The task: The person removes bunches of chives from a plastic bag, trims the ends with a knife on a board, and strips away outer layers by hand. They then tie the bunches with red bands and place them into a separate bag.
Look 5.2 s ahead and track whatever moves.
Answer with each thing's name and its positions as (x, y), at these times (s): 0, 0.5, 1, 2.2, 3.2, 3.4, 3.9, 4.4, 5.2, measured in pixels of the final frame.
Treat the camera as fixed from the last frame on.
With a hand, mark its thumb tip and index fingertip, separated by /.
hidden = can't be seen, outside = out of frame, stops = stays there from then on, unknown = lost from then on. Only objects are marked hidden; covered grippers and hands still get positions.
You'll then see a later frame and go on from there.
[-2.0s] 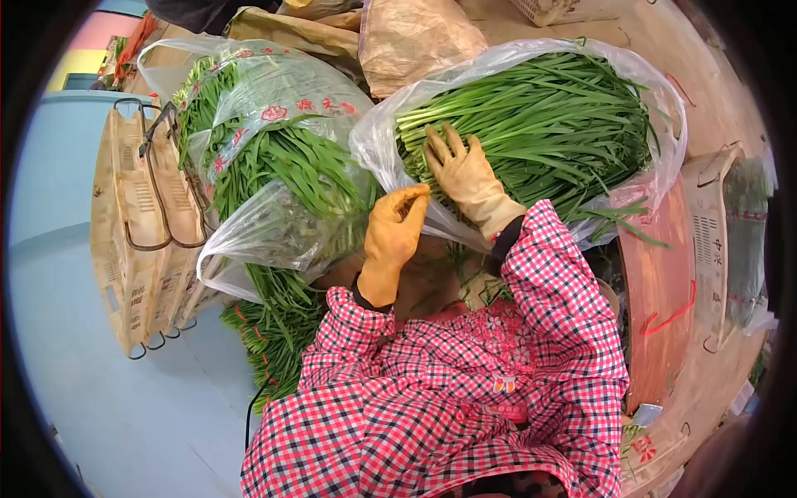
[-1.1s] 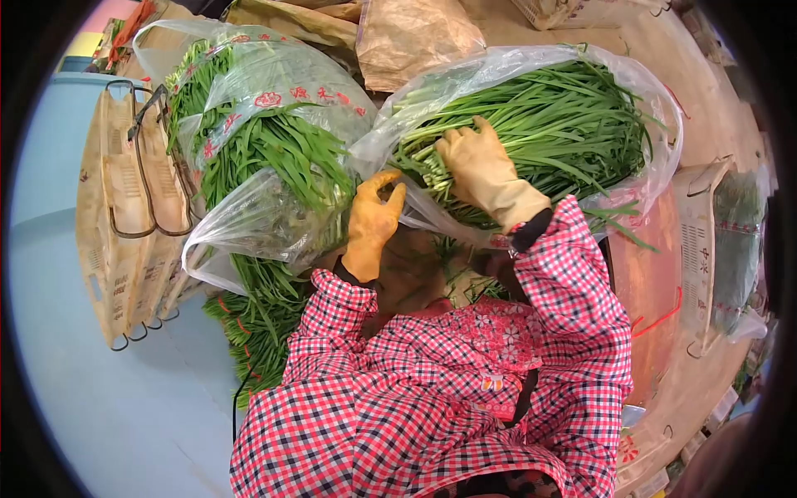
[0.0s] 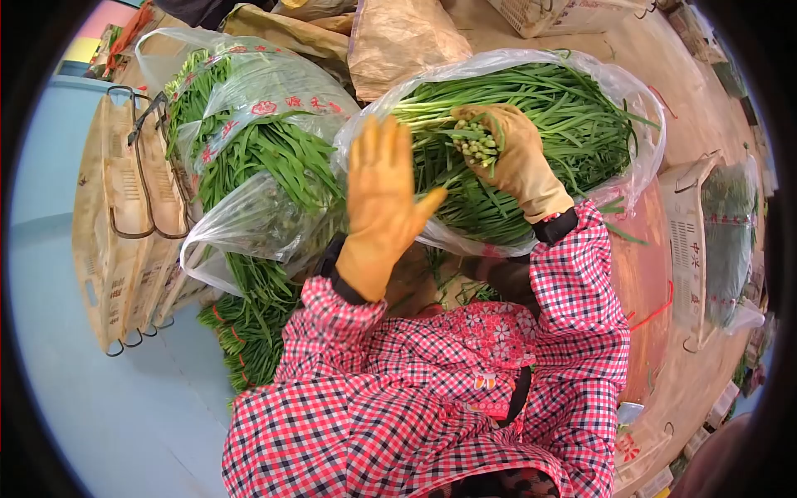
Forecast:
bunch of green chives: (483, 143) (497, 147) (496, 146) (698, 409) (582, 415) (596, 408) (615, 395) (643, 361) (627, 327)
cleaver with wooden handle: hidden hidden hidden hidden (626, 403) (626, 403) (626, 403) (626, 403) (633, 438)
left hand: (434, 182)/(407, 125) (435, 159)/(442, 118) (468, 186)/(460, 108) (708, 194)/(694, 168) (569, 450)/(584, 441) (569, 434)/(591, 445) (589, 419)/(604, 431) (637, 382)/(653, 378) (635, 348)/(647, 349)
right hand: (465, 150)/(458, 111) (478, 151)/(480, 112) (476, 151)/(484, 109) unknown

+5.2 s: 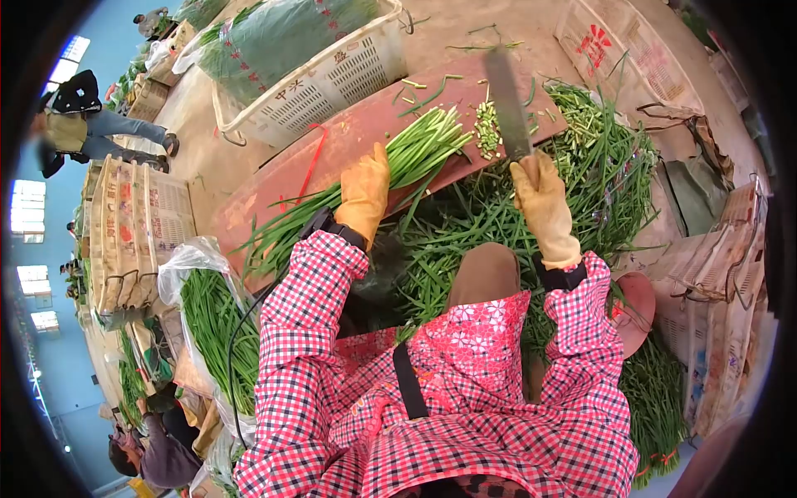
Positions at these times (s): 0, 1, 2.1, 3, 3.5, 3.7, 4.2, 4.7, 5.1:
cleaver with wooden handle: (511, 115) (452, 142) (401, 92) (455, 137) (444, 133) (440, 129) (434, 120) (447, 108) (460, 125)
right hand: (513, 171)/(518, 160) (478, 191)/(484, 172) (437, 113)/(442, 106) (480, 184)/(490, 178) (470, 173)/(483, 168) (466, 167)/(480, 160) (453, 167)/(463, 153) (467, 131)/(479, 129) (477, 156)/(485, 146)

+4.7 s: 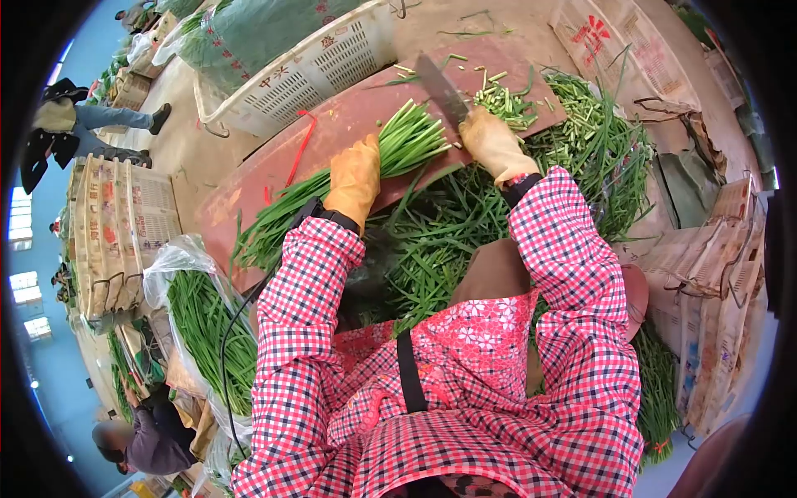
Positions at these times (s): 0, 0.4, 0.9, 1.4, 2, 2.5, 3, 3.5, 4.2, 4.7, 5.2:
bunch of green chives: (349, 177) (349, 175) (324, 172) (283, 276) (341, 370) (355, 364) (274, 327) (294, 314) (318, 99) (313, 55) (358, 58)
cleaver with wooden handle: (445, 95) (459, 112) (498, 100) stops
left hand: (365, 168)/(368, 143) (369, 166)/(370, 148) (352, 166)/(353, 137) (330, 285)/(330, 280) (345, 383)/(366, 359) (330, 413)/(360, 372) (331, 370)/(323, 325) (349, 365)/(343, 318) (356, 132)/(336, 95) (349, 97)/(344, 75) (331, 149)/(285, 61)
right hand: (466, 119)/(477, 117) (477, 146)/(484, 135) (490, 134)/(498, 128) (354, 290)/(322, 300) (378, 407)/(353, 390) (384, 412)/(364, 367) (345, 397)/(337, 325) (342, 376)/(326, 299) (302, 163)/(295, 76) (263, 106)/(288, 37) (304, 13)/outside

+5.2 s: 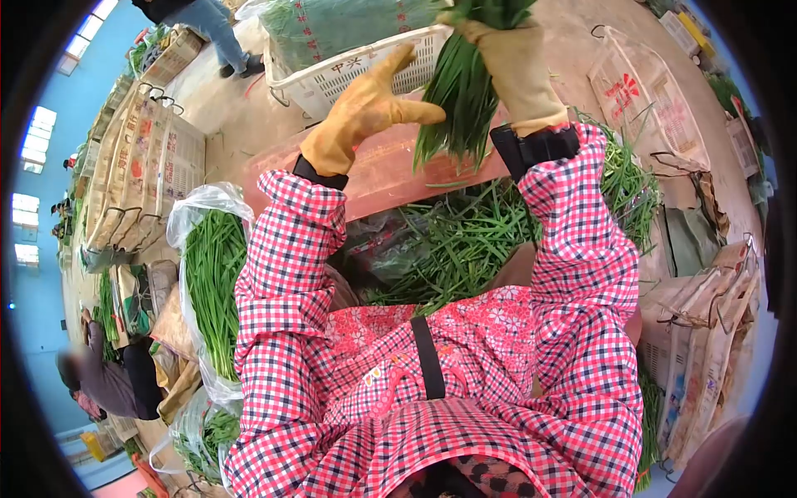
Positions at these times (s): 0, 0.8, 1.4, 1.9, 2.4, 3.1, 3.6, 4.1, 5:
bunch of green chives: (473, 62) (481, 67) (346, 119) (334, 167) (293, 183) (297, 218) (282, 233) (275, 259) (292, 257)
left hand: (435, 116)/(410, 47) (489, 146)/(420, 31) (359, 34)/(332, 20) (208, 103)/(234, 83) (197, 125)/(210, 112) (172, 180)/(183, 150) (158, 211)/(164, 182) (154, 240)/(155, 211) (170, 241)/(170, 212)
right hand: (453, 21)/(455, 11) (453, 40)/(472, 21) (474, 205)/(543, 39) (460, 251)/(462, 239) (462, 293)/(441, 272) (436, 278)/(433, 261) (463, 310)/(462, 262) (479, 295)/(480, 256) (447, 240)/(436, 234)

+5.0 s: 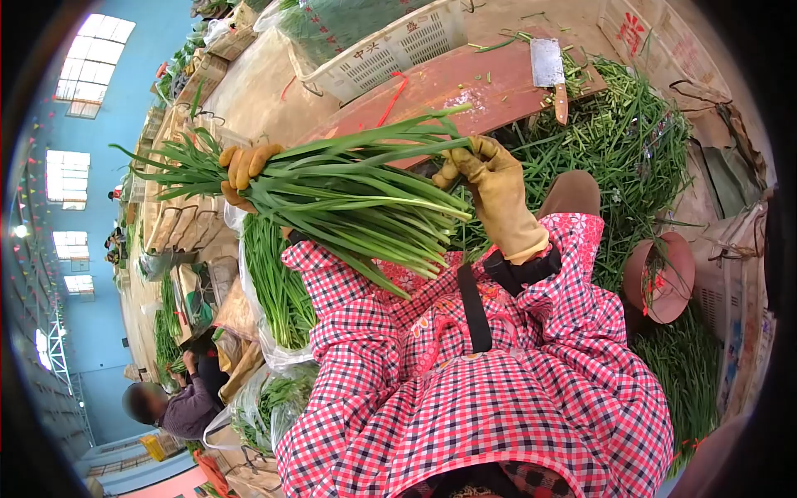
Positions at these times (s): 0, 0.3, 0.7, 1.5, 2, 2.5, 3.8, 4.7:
bunch of green chives: (326, 193) (330, 177) (331, 177) (343, 167) (347, 154) (349, 147) (358, 137) (374, 130)
left hand: (220, 187)/(219, 165) (228, 162)/(232, 146) (246, 148)/(253, 134) (257, 141)/(270, 135) (280, 148)/(275, 140) (281, 151)/(287, 140) (286, 159)/(300, 144) (315, 154)/(316, 141)
right hand: (456, 151)/(448, 150) (513, 134)/(506, 133) (450, 206)/(412, 174) (456, 193)/(460, 148) (527, 154)/(530, 148) (513, 111)/(511, 105) (531, 106)/(521, 111) (445, 112)/(450, 102)

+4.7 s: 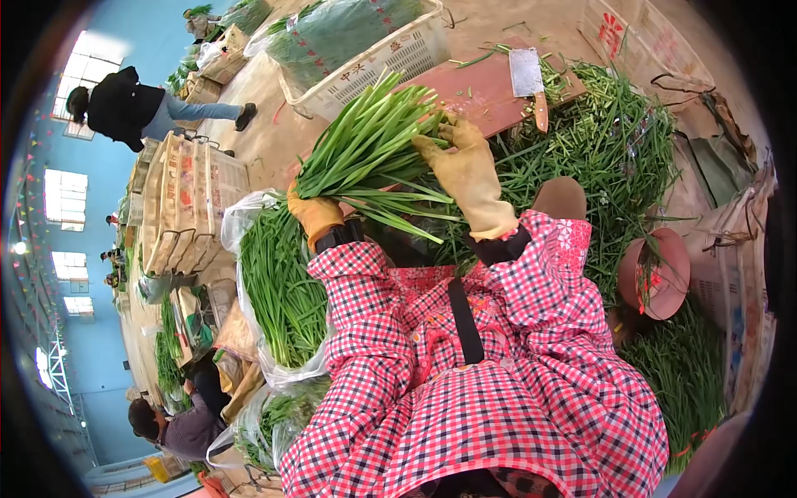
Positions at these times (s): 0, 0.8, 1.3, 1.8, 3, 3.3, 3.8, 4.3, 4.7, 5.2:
bunch of green chives: (361, 152) (349, 157) (351, 224) (327, 233) (317, 215) (321, 214) (323, 225) (326, 212) (337, 207) (329, 185)
left hand: (306, 178)/(306, 165) (312, 186)/(304, 176) (256, 191)/(262, 167) (241, 227)/(244, 210) (231, 209)/(232, 195) (240, 215)/(242, 205) (244, 210)/(244, 198) (250, 205)/(252, 196) (271, 192)/(273, 182) (272, 194)/(273, 186)
right hand: (423, 133)/(428, 123) (435, 163)/(438, 135) (443, 183)/(427, 155) (470, 212)/(457, 191) (417, 227)/(415, 228) (447, 226)/(444, 200) (425, 228)/(425, 204) (469, 208)/(467, 198) (444, 192)/(438, 176) (422, 164)/(408, 129)

